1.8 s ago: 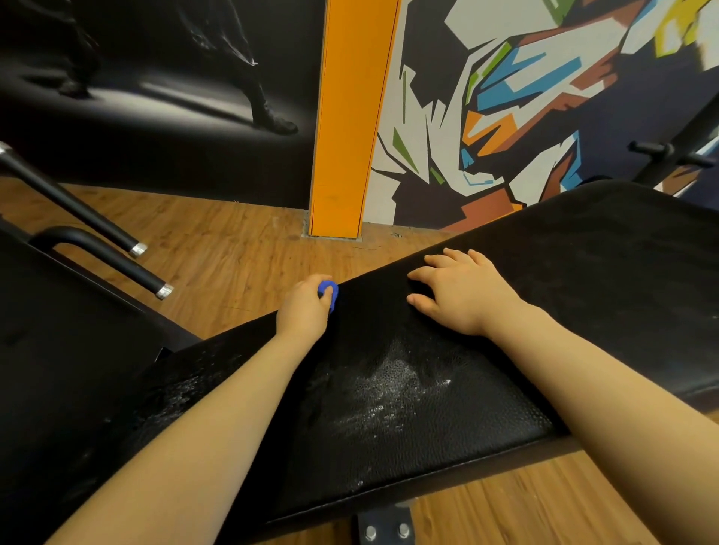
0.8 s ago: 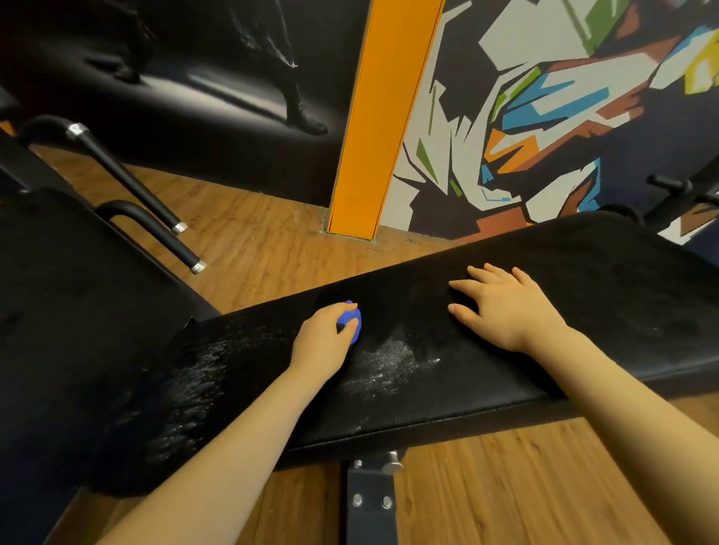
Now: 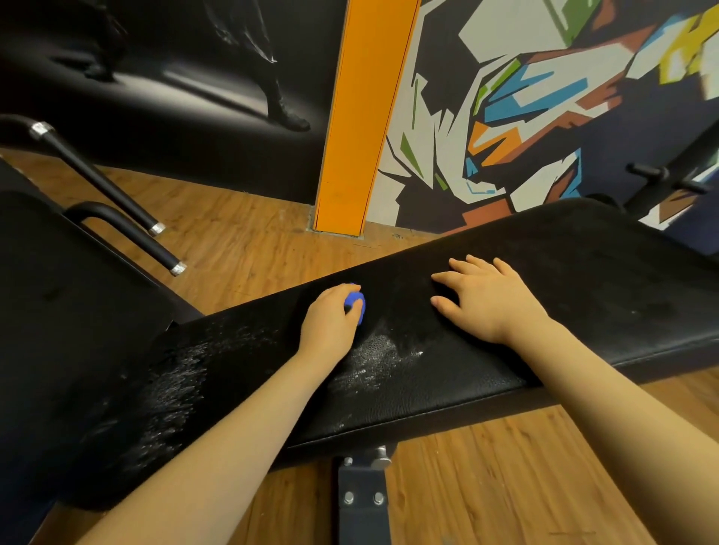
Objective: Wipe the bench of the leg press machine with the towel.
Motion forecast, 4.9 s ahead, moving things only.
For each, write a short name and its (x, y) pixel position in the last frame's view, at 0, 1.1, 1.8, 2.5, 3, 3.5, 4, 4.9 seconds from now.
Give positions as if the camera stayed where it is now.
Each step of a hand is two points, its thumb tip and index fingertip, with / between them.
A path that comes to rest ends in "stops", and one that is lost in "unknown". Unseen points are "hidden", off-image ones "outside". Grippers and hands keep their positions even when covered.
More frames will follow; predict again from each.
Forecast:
small blue towel: (355, 306) (347, 355) (382, 316) (396, 299) (387, 342) (399, 333) (424, 306) (452, 321)
left hand: (355, 300)/(356, 280) (354, 355)/(360, 324) (386, 315)/(388, 289) (401, 294)/(399, 275) (393, 335)/(398, 307) (401, 332)/(405, 298) (421, 300)/(423, 273) (461, 324)/(471, 296)
right hand: (431, 294)/(429, 269) (431, 294)/(429, 269) (432, 294)/(429, 269) (430, 296)/(427, 270) (431, 295)/(429, 270) (430, 296)/(429, 270) (475, 297)/(462, 262) (482, 294)/(469, 273)

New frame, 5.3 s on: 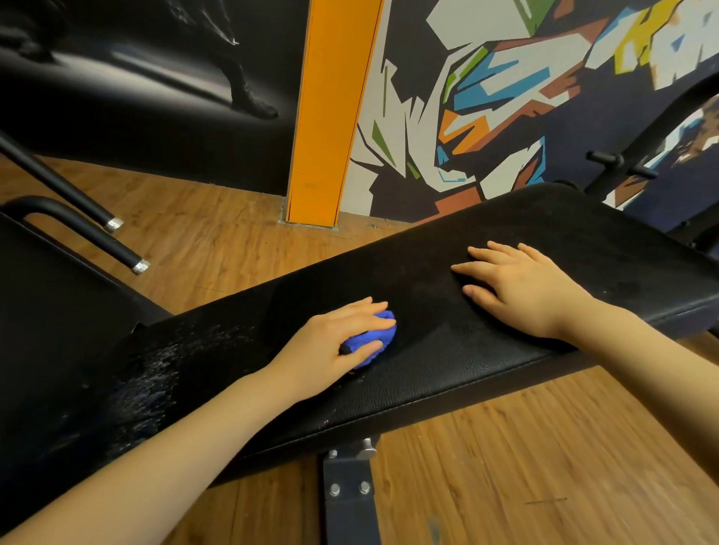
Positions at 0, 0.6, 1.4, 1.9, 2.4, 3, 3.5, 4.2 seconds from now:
small blue towel: (371, 337) (443, 329) (438, 344) (365, 368) (448, 356) (378, 373) (436, 374) (324, 317)
left hand: (375, 344)/(392, 315) (447, 336)/(467, 307) (442, 348)/(465, 315) (360, 380)/(392, 348) (448, 368)/(470, 342) (381, 383)/(409, 352) (441, 389)/(462, 359) (330, 316)/(339, 293)
right hand: (463, 283)/(448, 261) (466, 280)/(449, 260) (466, 281)/(451, 260) (465, 281)/(449, 261) (465, 280)/(449, 261) (466, 280)/(449, 261) (466, 281)/(450, 261) (424, 284)/(408, 273)

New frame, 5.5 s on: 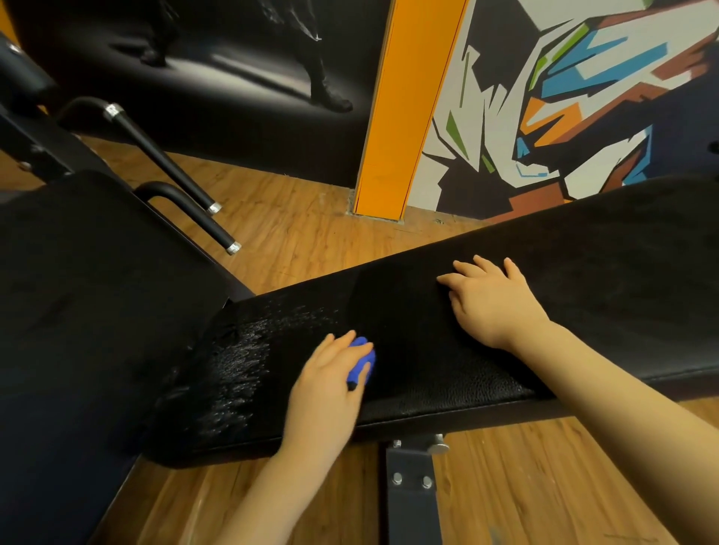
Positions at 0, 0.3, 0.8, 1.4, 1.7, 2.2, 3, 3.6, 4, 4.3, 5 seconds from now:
small blue towel: (361, 361) (369, 359) (401, 374) (327, 333) (348, 265) (362, 266) (353, 268) (337, 274) (344, 270) (350, 277) (362, 266)
left hand: (362, 367)/(369, 330) (369, 353)/(372, 319) (401, 391)/(408, 349) (330, 325)/(334, 302) (349, 256)/(350, 244) (363, 265)/(364, 254) (362, 268)/(358, 248) (341, 277)/(331, 247) (356, 261)/(352, 253) (355, 277)/(356, 259) (362, 262)/(362, 247)
right hand: (448, 287)/(436, 270) (449, 286)/(436, 270) (448, 287)/(434, 270) (389, 291)/(388, 272) (382, 286)/(382, 267) stops

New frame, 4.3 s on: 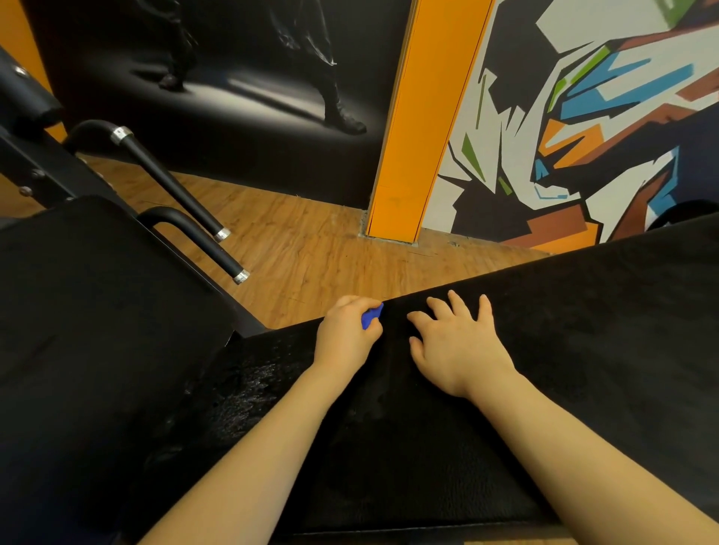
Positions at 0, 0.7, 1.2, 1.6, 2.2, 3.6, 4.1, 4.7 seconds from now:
small blue towel: (371, 317) (384, 303) (372, 377) (383, 316) (374, 404) (341, 348) (336, 322) (340, 325)
left hand: (376, 317)/(377, 296) (385, 299)/(384, 281) (375, 377)/(380, 343) (384, 314)/(383, 293) (380, 408)/(388, 369) (342, 348)/(343, 330) (342, 322)/(333, 298) (352, 329)/(350, 304)
right hand: (409, 331)/(407, 306) (409, 331)/(408, 309) (410, 332)/(407, 306) (411, 333)/(408, 308) (410, 332)/(406, 306) (381, 336)/(379, 305) (373, 341)/(366, 316) (362, 342)/(364, 310)

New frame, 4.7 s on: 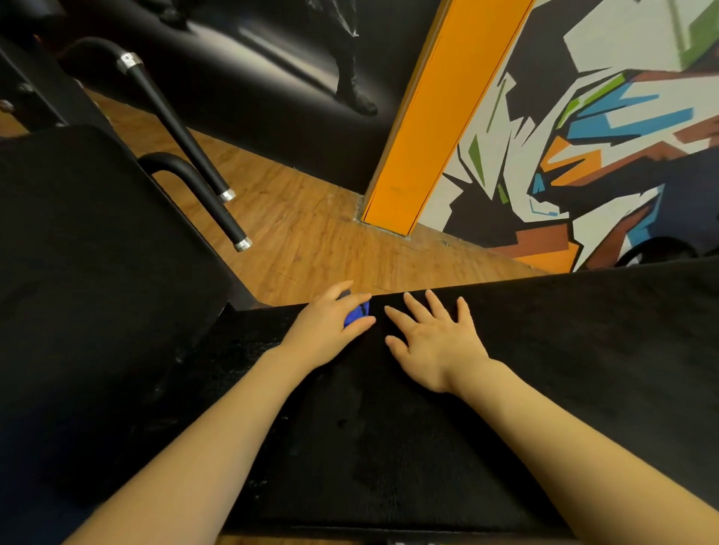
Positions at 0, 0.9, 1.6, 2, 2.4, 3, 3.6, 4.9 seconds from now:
small blue towel: (356, 311) (344, 307) (348, 308) (312, 282) (201, 54) (153, 268) (269, 321) (309, 331)
left hand: (371, 317)/(368, 291) (353, 312)/(348, 290) (359, 310)/(349, 289) (332, 275)/(312, 262) (242, 25)/(228, 60) (178, 259)/(172, 254) (280, 322)/(280, 306) (315, 337)/(320, 309)
right hand: (385, 332)/(385, 300) (382, 329)/(385, 297) (379, 329)/(385, 298) (436, 323)/(442, 292) (507, 162)/(495, 162) (398, 323)/(404, 287) (336, 329)/(347, 302) (339, 331)/(356, 300)

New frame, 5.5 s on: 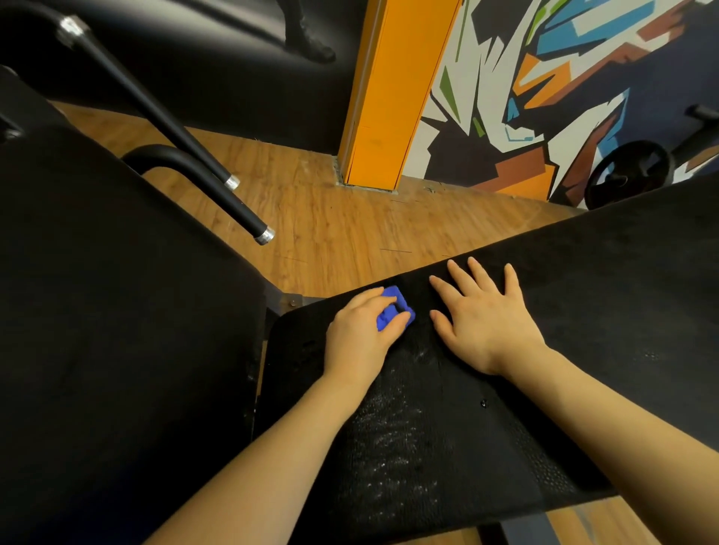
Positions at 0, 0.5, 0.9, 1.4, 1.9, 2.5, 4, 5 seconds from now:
small blue towel: (393, 309) (375, 301) (363, 300) (343, 303) (364, 301) (350, 318) (356, 304) (352, 304)
left hand: (403, 312)/(392, 292) (378, 290)/(372, 279) (369, 303)/(359, 288) (347, 303)/(341, 295) (367, 307)/(364, 292) (348, 306)/(351, 291) (353, 280)/(350, 269) (366, 305)/(348, 292)

